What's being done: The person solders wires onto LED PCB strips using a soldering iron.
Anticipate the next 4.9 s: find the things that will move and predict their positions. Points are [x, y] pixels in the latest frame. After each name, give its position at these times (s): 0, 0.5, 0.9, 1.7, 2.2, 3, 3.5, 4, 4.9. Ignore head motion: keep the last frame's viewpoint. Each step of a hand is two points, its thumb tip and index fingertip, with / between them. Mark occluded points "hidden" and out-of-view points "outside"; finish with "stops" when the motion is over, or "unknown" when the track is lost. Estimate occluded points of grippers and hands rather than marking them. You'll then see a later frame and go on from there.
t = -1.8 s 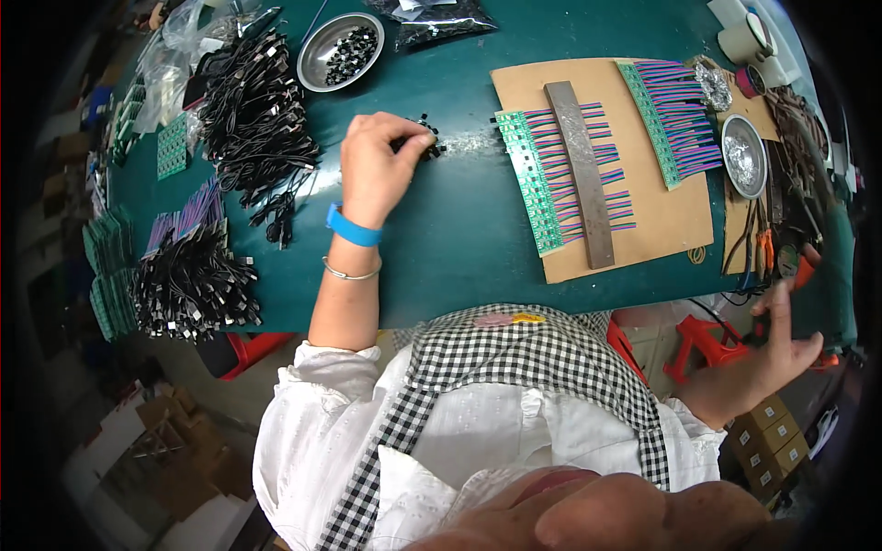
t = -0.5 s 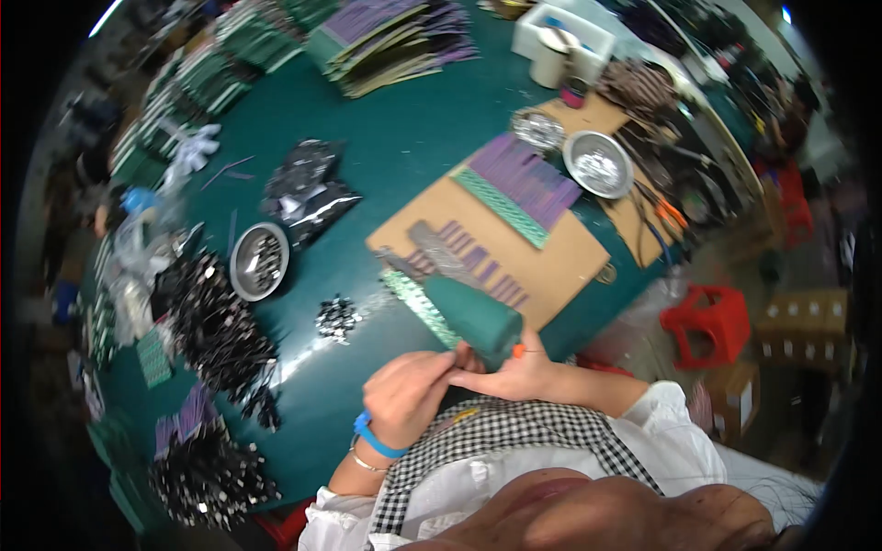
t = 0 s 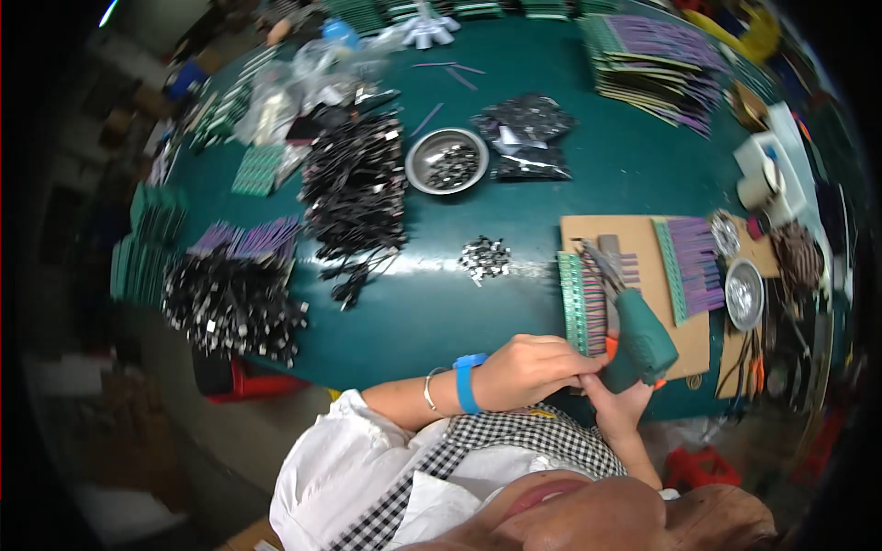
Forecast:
green soldering gun with orange trigger: [638, 331] [637, 327] [628, 328] [599, 320] [592, 321] [592, 315] [596, 313] [624, 340] [658, 380]
left hand: [578, 380]/[597, 361] [582, 373]/[584, 362] [573, 370]/[577, 363] [559, 365]/[554, 359] [548, 364]/[548, 361] [550, 358]/[546, 359] [554, 356]/[551, 357] [548, 346]/[542, 350] [556, 291]/[551, 298]
right hand: [586, 372]/[617, 333] [589, 366]/[615, 329] [591, 359]/[602, 342] [571, 365]/[578, 358] [566, 367]/[576, 363] [565, 361]/[574, 352] [568, 357]/[576, 351] [587, 374]/[599, 351] [624, 413]/[636, 379]

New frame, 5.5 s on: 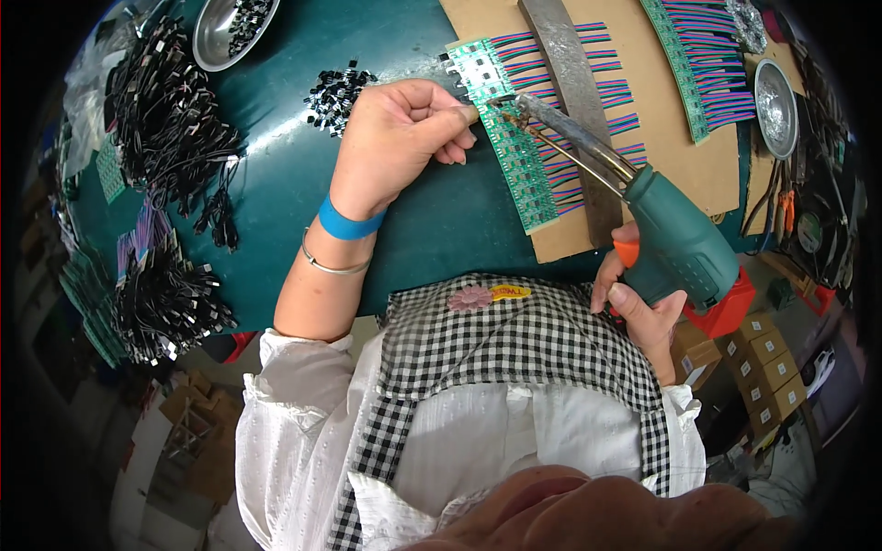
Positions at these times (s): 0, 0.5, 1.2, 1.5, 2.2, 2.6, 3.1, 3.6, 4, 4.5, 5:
green soldering gun with orange trigger: [667, 223] [656, 213] [679, 219] [686, 219] [717, 220] [712, 219] [703, 209] [707, 211] [696, 211] [686, 205] [654, 161]
small black electronic component: [477, 114] [477, 108] [477, 109] [477, 110] [465, 100] stops
small black electronic component: hidden hidden hidden hidden hidden hidden [412, 103] [374, 168] [357, 200] [425, 217] [562, 259]
right hand: [612, 284]/[620, 222] [603, 278]/[612, 228] [617, 281]/[627, 235] [627, 283]/[636, 209] [661, 284]/[672, 209] [656, 286]/[663, 211] [633, 281]/[645, 195] [636, 285]/[650, 200] [631, 284]/[643, 204] [618, 283]/[630, 199] [578, 263]/[603, 162]

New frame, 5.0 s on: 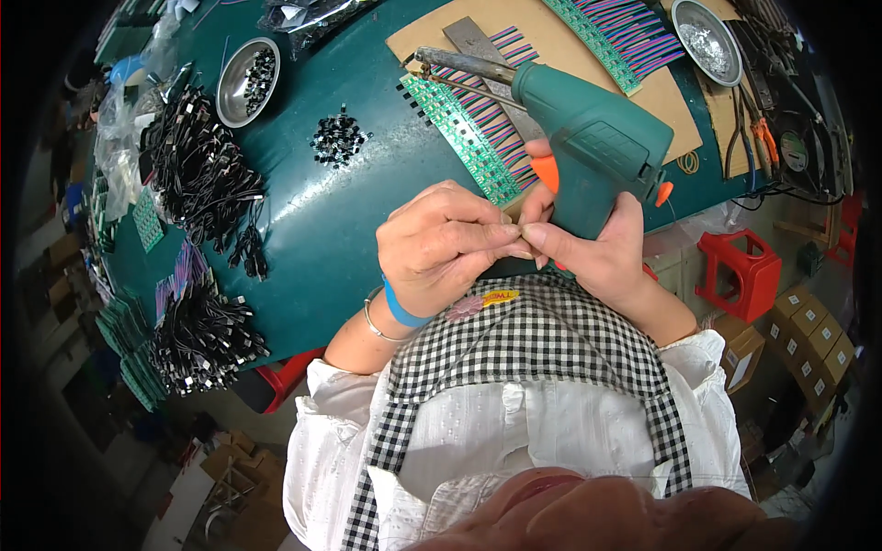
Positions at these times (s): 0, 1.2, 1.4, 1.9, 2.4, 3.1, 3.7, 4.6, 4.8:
green soldering gun with orange trigger: [576, 121] [633, 176] [621, 183] [616, 186] [612, 185] [630, 178] [815, 202] [762, 155] [758, 166]
small black electronic component: [521, 230] [450, 142] [449, 140] [449, 141] hidden hidden [437, 145] stops
left hand: [517, 248]/[511, 233] [444, 139]/[445, 151] stops
right hand: [534, 228]/[537, 139] [601, 244]/[602, 186] [595, 253]/[595, 195] [590, 255]/[590, 199] [584, 249]/[589, 211] [598, 252]/[596, 194] [785, 227]/[782, 164] [721, 194]/[726, 145] [704, 212]/[710, 152]

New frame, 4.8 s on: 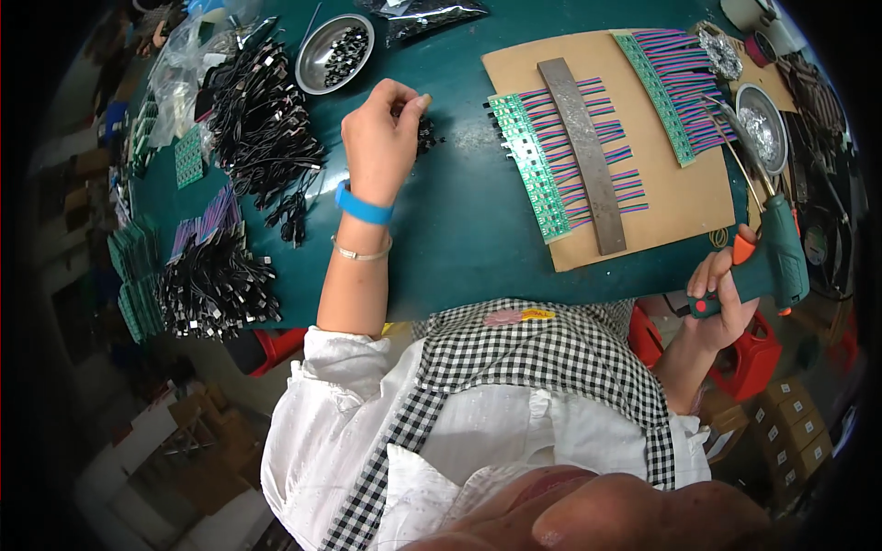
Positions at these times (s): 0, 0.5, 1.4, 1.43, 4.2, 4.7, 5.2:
green soldering gun with orange trigger: [780, 240] [646, 231] [651, 222] [661, 220] [692, 253] [801, 267] [793, 253]
small black electronic component: [426, 96] [581, 291] [572, 263] [562, 249] [521, 170] [518, 170] [518, 184]
left hand: [430, 103]/[418, 103] [584, 300]/[572, 282] [554, 262]/[555, 259] [546, 246]/[549, 246] [520, 166]/[517, 179] [515, 167]/[512, 177] [441, 139]/[440, 141]
right hand: [729, 271]/[742, 221] [584, 291]/[607, 224] [591, 278]/[609, 218] [595, 275]/[613, 216] [648, 307]/[652, 257] [757, 291]/[766, 240] [750, 265]/[762, 231]

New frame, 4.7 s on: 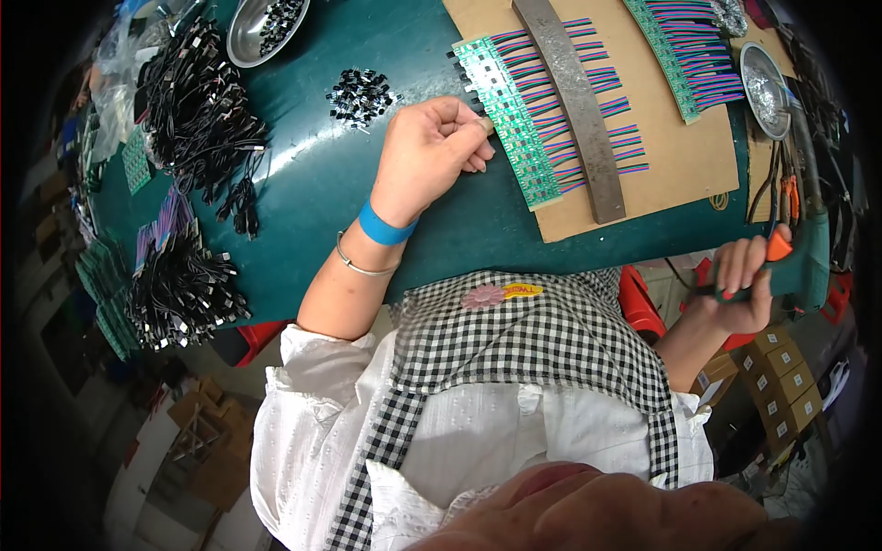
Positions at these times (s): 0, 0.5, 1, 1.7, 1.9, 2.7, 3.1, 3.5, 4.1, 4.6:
green soldering gun with orange trigger: [812, 248] [801, 228] [782, 223] [710, 175] [709, 169] [699, 154] stops
small black electronic component: hidden hidden hidden [356, 53] [358, 51] [344, 47] [347, 53] [346, 56] [353, 51] [371, 63]
left hand: [489, 122]/[486, 133] [395, 97]/[396, 99] [389, 99]/[381, 94] [355, 65]/[354, 57] [358, 62]/[355, 53] [346, 63]/[345, 49] [349, 64]/[346, 55] [351, 64]/[348, 58] [360, 64]/[353, 58] [375, 71]/[366, 68]
right hand: [765, 267]/[774, 211] [755, 234]/[767, 198] [732, 211]/[761, 199] [691, 197]/[740, 198] [687, 192]/[739, 192] [681, 188]/[730, 180] [683, 188]/[732, 179] [681, 188]/[729, 177] [688, 192]/[729, 178] [685, 185]/[731, 177]

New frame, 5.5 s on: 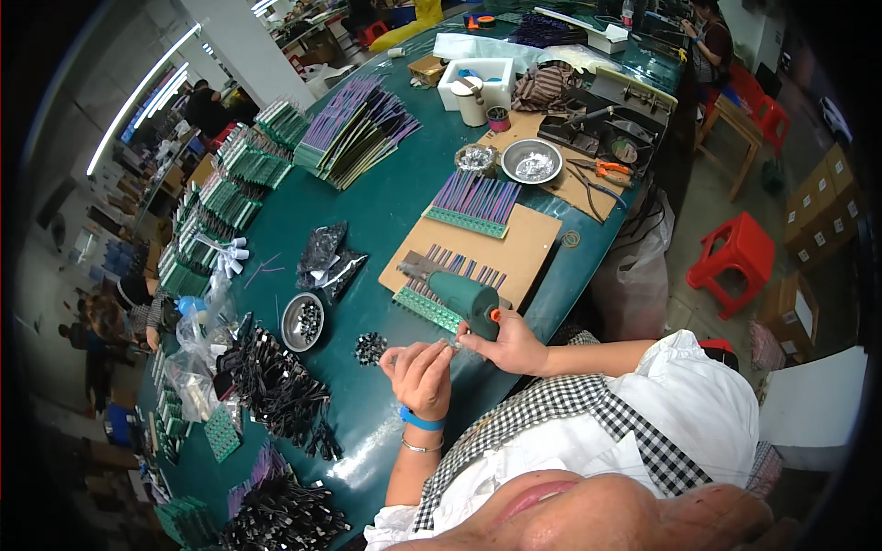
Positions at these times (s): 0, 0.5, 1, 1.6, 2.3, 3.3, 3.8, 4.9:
green soldering gun with orange trigger: [460, 296] [463, 299] [457, 304] [470, 309] [478, 318] [535, 258] [551, 287] [543, 296]
small black electronic component: [456, 344] [464, 347] [463, 348] [467, 351] [477, 354] [459, 342] [442, 332] [444, 332]
left hand: [450, 351]/[452, 349] [460, 361]/[465, 353] [465, 357]/[461, 352] [470, 358]/[461, 352] [473, 357]/[469, 353] [455, 344]/[459, 345] [438, 331]/[443, 336] [441, 332]/[445, 338]
right hand: [469, 339]/[467, 318] [472, 347]/[475, 336] [471, 349]/[469, 336] [476, 352]/[473, 345] [482, 348]/[479, 339] [528, 316]/[516, 284] [557, 333]/[539, 306] [544, 339]/[542, 324]

